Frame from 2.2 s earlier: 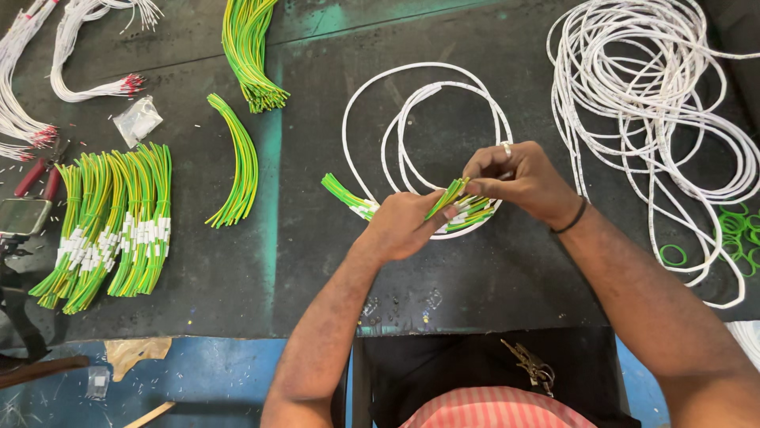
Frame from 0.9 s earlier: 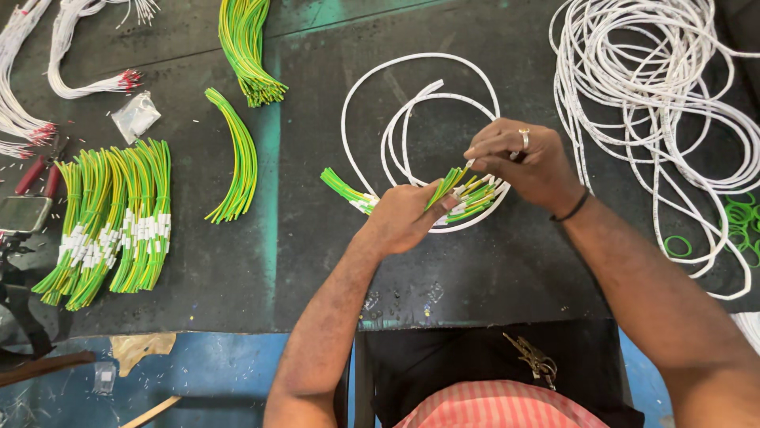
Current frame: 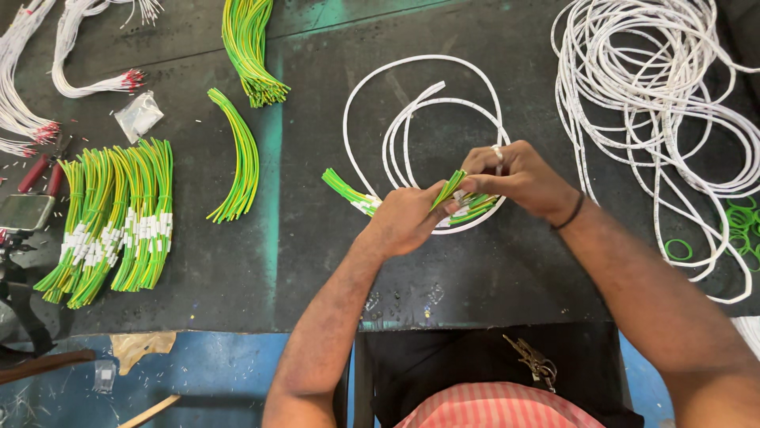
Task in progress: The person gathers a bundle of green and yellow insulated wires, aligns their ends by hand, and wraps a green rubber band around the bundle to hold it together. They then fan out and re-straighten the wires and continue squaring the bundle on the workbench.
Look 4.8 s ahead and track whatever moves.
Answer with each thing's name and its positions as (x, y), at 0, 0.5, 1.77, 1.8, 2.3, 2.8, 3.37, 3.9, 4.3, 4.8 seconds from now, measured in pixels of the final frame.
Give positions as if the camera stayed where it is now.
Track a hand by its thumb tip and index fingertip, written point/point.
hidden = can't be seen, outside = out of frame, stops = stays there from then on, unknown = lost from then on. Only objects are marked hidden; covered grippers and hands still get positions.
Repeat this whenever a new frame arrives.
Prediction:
right hand: (469, 185)/(468, 191) (501, 138)/(491, 129) (480, 170)/(478, 163) (480, 170)/(479, 163) (472, 182)/(471, 176) (502, 162)/(484, 142) (478, 157)/(481, 153) (476, 174)/(472, 165) (471, 181)/(468, 178) (496, 149)/(483, 130)

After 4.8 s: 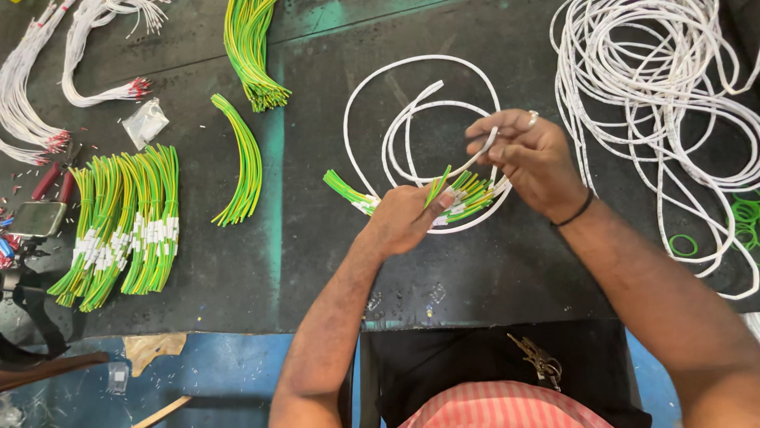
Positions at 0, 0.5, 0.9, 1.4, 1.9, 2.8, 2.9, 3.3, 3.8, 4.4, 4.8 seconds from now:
left hand: (449, 197)/(448, 191) (453, 198)/(450, 194) (456, 201)/(450, 197) (460, 205)/(459, 195) (463, 208)/(457, 202) (458, 203)/(456, 194) (459, 203)/(455, 195) (460, 204)/(455, 199) (460, 203)/(455, 195) (460, 204)/(461, 190) (464, 209)/(461, 197)
right hand: (496, 147)/(483, 129) (479, 158)/(480, 153) (473, 169)/(469, 159) (487, 176)/(482, 174) (475, 181)/(471, 179) (497, 143)/(484, 135) (499, 148)/(486, 125) (493, 142)/(479, 134) (488, 154)/(481, 145) (476, 172)/(475, 162) (466, 192)/(464, 180)

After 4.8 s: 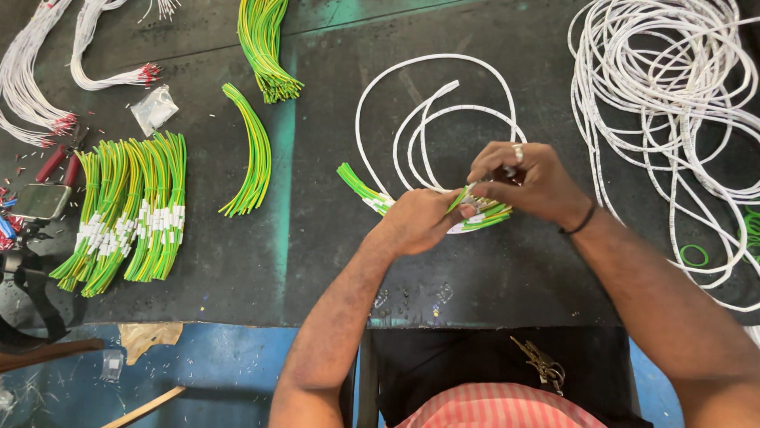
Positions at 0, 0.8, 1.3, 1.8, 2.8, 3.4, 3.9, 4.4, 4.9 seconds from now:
bundle of green-yellow wires with white sleeves: (422, 213) (424, 212) (424, 213) (423, 214) (425, 215) (418, 198) (448, 207) (467, 264) (446, 198)
left hand: (473, 210)/(469, 198) (472, 209)/(461, 203) (475, 211)/(471, 202) (473, 213)/(469, 200) (474, 219)/(474, 195) (459, 200)/(452, 173) (488, 238)/(480, 185) (483, 250)/(482, 232) (466, 223)/(458, 190)
right hand: (476, 193)/(474, 181) (511, 149)/(501, 137) (497, 172)/(497, 162) (482, 184)/(476, 180) (475, 217)/(463, 186) (491, 171)/(474, 157) (477, 183)/(463, 203) (437, 312)/(443, 277) (411, 228)/(411, 219)

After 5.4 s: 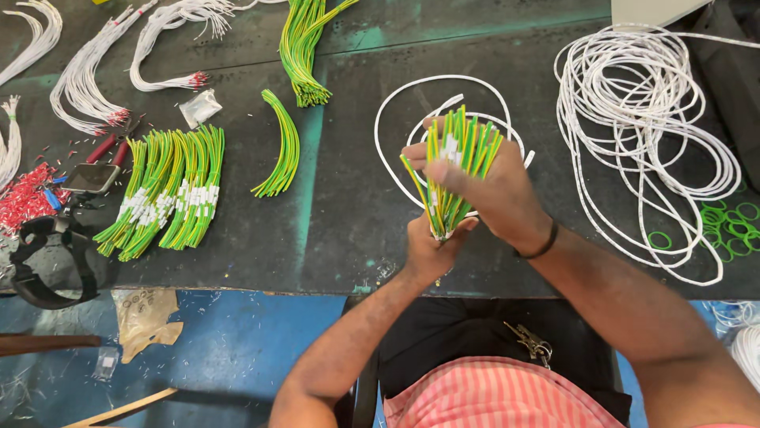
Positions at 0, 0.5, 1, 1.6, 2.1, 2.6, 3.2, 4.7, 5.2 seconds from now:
bundle of green-yellow wires with white sleeves: (445, 202) (439, 211) (441, 212) (444, 201) (432, 201) (430, 202) (426, 208) (429, 203) (433, 203)
left hand: (470, 226)/(466, 209) (463, 222)/(461, 204) (467, 226)/(460, 213) (429, 241)/(396, 186) (412, 197)/(409, 180) (418, 228)/(406, 197) (385, 231)/(400, 201) (427, 243)/(426, 204) (427, 245)/(425, 218)
right hand: (438, 172)/(432, 129) (430, 221)/(418, 193) (451, 184)/(444, 186) (445, 215)/(429, 201) (422, 251)/(426, 207) (418, 250)/(424, 233) (415, 255)/(417, 228) (425, 252)/(416, 241) (422, 249)/(418, 238)

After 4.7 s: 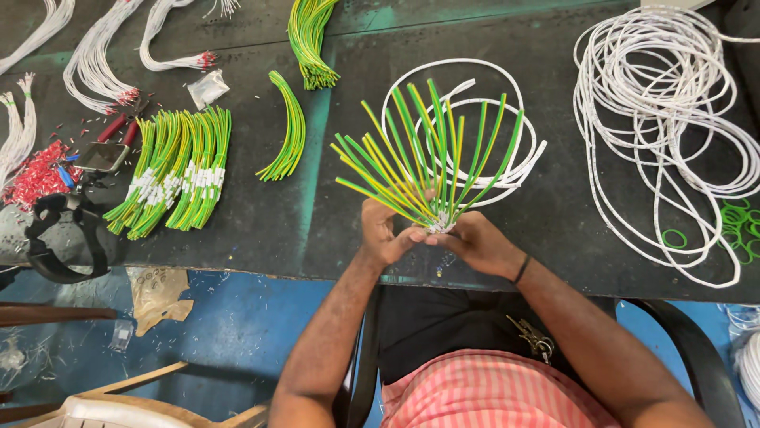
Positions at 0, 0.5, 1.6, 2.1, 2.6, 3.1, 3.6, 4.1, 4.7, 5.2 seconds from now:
bundle of green-yellow wires with white sleeves: (435, 193) (439, 192) (448, 226) (446, 219) (406, 226) (416, 224) (445, 228) (453, 233) (445, 221) (448, 232)
green rubber band: hidden hidden hidden hidden hidden hidden (499, 216) (505, 219) (499, 225) (510, 231)
left hand: (429, 234)/(430, 194) (430, 235)/(429, 207) (449, 246)/(454, 232) (459, 227)/(455, 206) (444, 224)/(428, 219) (451, 218)/(437, 215) (477, 227)/(479, 223) (483, 238)/(483, 228) (472, 223)/(471, 212) (473, 230)/(473, 227)
right hand: (429, 242)/(420, 230) (426, 239)/(422, 227) (424, 249)/(421, 205) (499, 167)/(485, 209) (656, 181)/(666, 175) (667, 219)/(674, 220) (517, 228)/(516, 220) (498, 227)/(503, 206) (535, 245)/(533, 242) (539, 249)/(531, 229)

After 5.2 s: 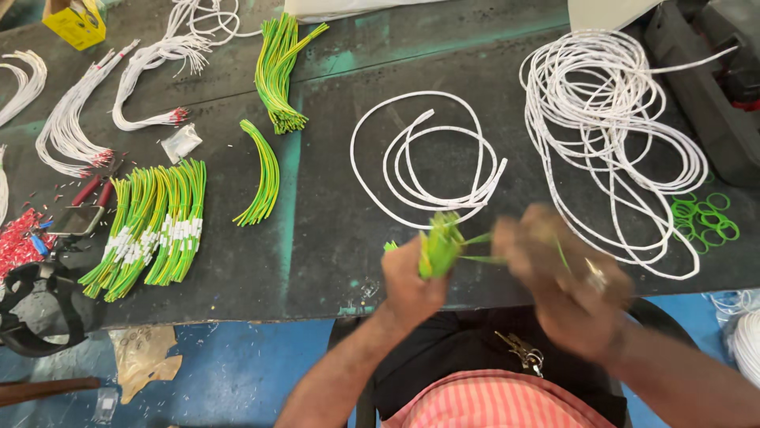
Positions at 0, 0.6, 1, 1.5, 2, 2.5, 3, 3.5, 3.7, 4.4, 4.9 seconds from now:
bundle of green-yellow wires with white sleeves: (425, 256) (413, 266) (412, 262) (406, 262) (439, 258) (394, 251) (386, 280) (391, 273) (392, 284) (444, 291) (425, 294)
green rubber band: (477, 248) (494, 250) (504, 250) (489, 240) (462, 260) (433, 286) (477, 262) (476, 276) (484, 280) (543, 251) (514, 258)
left hand: (448, 251)/(448, 247) (433, 263)/(438, 249) (437, 260)/(445, 243) (439, 260)/(447, 241) (447, 270)/(451, 229) (417, 246)/(415, 262) (437, 267)/(408, 279) (428, 260)/(409, 245) (436, 269)/(409, 253) (484, 292)/(475, 271) (481, 311)/(475, 280)
right hand: (507, 263)/(496, 245) (479, 298)/(451, 310) (486, 294)/(468, 223) (470, 269)/(474, 239) (466, 263)/(473, 228) (465, 302)/(445, 309) (493, 278)/(448, 260) (488, 297)/(449, 246) (498, 290)/(457, 249) (517, 281)/(527, 199) (497, 288)/(485, 238)

